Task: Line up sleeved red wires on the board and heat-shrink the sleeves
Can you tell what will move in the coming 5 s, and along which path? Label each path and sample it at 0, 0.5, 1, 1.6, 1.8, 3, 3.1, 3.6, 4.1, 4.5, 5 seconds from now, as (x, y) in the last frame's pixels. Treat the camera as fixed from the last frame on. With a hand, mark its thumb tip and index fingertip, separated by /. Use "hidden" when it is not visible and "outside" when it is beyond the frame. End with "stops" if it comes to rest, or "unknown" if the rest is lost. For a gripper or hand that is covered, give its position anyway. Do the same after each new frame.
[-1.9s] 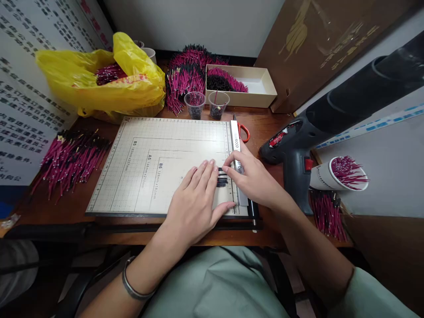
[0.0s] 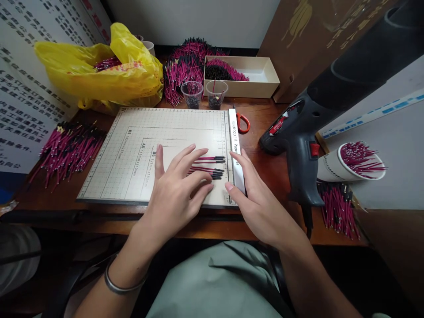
red wire with black sleeve: (204, 178) (203, 182) (204, 184) (203, 189) stops
left hand: (210, 180)/(210, 184) (208, 178)/(206, 184) (210, 181)/(211, 185) (199, 187)/(199, 194) (198, 183)/(199, 192) outside/(30, 183) outside/(25, 183) outside/(63, 171) (196, 187)/(201, 189) (209, 188)/(211, 191) (210, 188)/(211, 191)
right hand: (225, 182)/(225, 154) (225, 179)/(236, 151) unknown

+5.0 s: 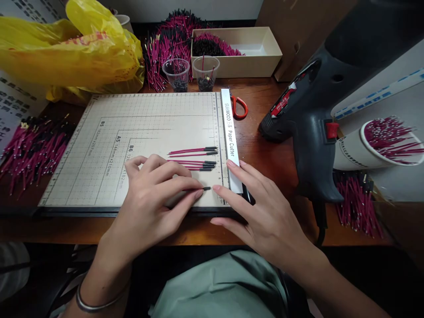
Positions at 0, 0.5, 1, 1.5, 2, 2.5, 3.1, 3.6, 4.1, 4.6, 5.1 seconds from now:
left hand: (198, 185)/(200, 189) (194, 186)/(201, 189) (193, 183)/(202, 188) (191, 183)/(202, 187) (192, 184)/(201, 189) (195, 186)/(203, 189) (196, 184)/(200, 190) (197, 184)/(200, 191) (196, 186)/(200, 190) (189, 187)/(195, 187) (189, 187)/(191, 192)

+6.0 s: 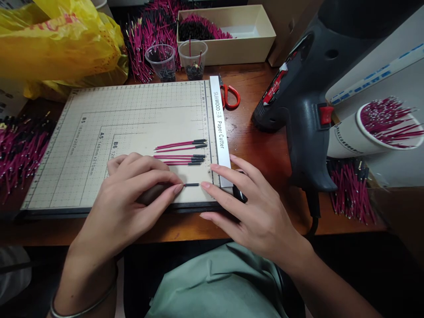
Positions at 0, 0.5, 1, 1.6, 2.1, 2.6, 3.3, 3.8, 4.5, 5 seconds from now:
red wire with black sleeve: hidden hidden (182, 163) (179, 173) (179, 173) (179, 173) stops
left hand: (178, 182)/(181, 187) (178, 184)/(182, 189) (183, 161)/(187, 167) (182, 167)/(185, 178) (183, 168)/(185, 177) (184, 168)/(186, 177) (185, 171)/(185, 178) (190, 157)/(191, 166) (187, 161)/(184, 170) (187, 162)/(184, 170)
right hand: (204, 212)/(204, 184) (203, 212)/(207, 176) (203, 213)/(206, 170) (202, 215)/(202, 173) (201, 216)/(202, 174) (202, 216)/(201, 174) (201, 214)/(204, 169) (201, 211)/(206, 166) (202, 214)/(202, 170) (201, 214)/(200, 169)

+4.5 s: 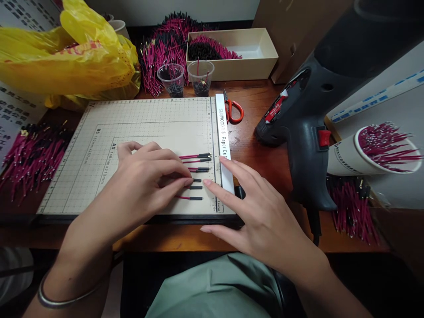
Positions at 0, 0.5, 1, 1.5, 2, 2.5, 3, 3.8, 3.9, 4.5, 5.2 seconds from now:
left hand: (192, 175)/(189, 183) (192, 176)/(189, 183) (192, 148)/(183, 155) unknown
right hand: (204, 226)/(206, 183) (203, 227)/(204, 182) (203, 226)/(209, 175) (204, 226)/(210, 172) (206, 225)/(207, 178) (206, 226)/(206, 180) (206, 225)/(206, 180) (205, 223)/(210, 175) stops

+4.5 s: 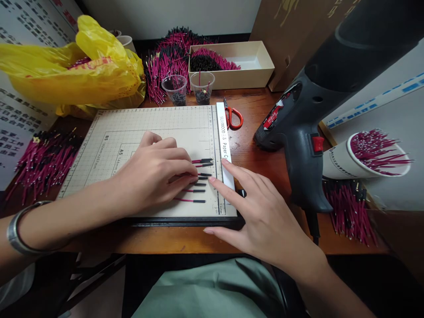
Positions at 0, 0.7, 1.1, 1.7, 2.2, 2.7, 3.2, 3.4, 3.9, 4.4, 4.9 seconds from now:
left hand: (197, 172)/(194, 180) (197, 172)/(193, 180) (194, 172)/(191, 180) (194, 173)/(189, 180) (195, 172)/(188, 179) (196, 173)/(191, 180) (194, 172)/(189, 178) (196, 164)/(192, 171) (195, 168)/(190, 176) stops
right hand: (208, 226)/(210, 180) (206, 227)/(210, 180) (207, 227)/(209, 181) (207, 227)/(209, 181) (208, 227)/(210, 181) (207, 227)/(211, 181) (207, 227)/(211, 180) (205, 227)/(213, 177) (208, 234)/(212, 171) (206, 234)/(211, 175) (206, 231)/(210, 174)

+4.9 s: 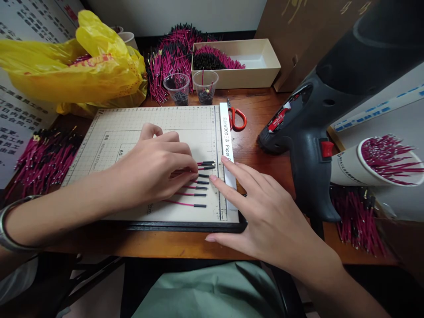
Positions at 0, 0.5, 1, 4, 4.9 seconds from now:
left hand: (196, 171)/(191, 178) (199, 170)/(192, 176) (203, 164)/(199, 171) (201, 171)/(194, 173) (201, 169)/(198, 173)
right hand: (207, 237)/(212, 178) (206, 238)/(214, 176) (207, 236)/(218, 168) (238, 158)/(241, 131) (198, 222)/(214, 173)

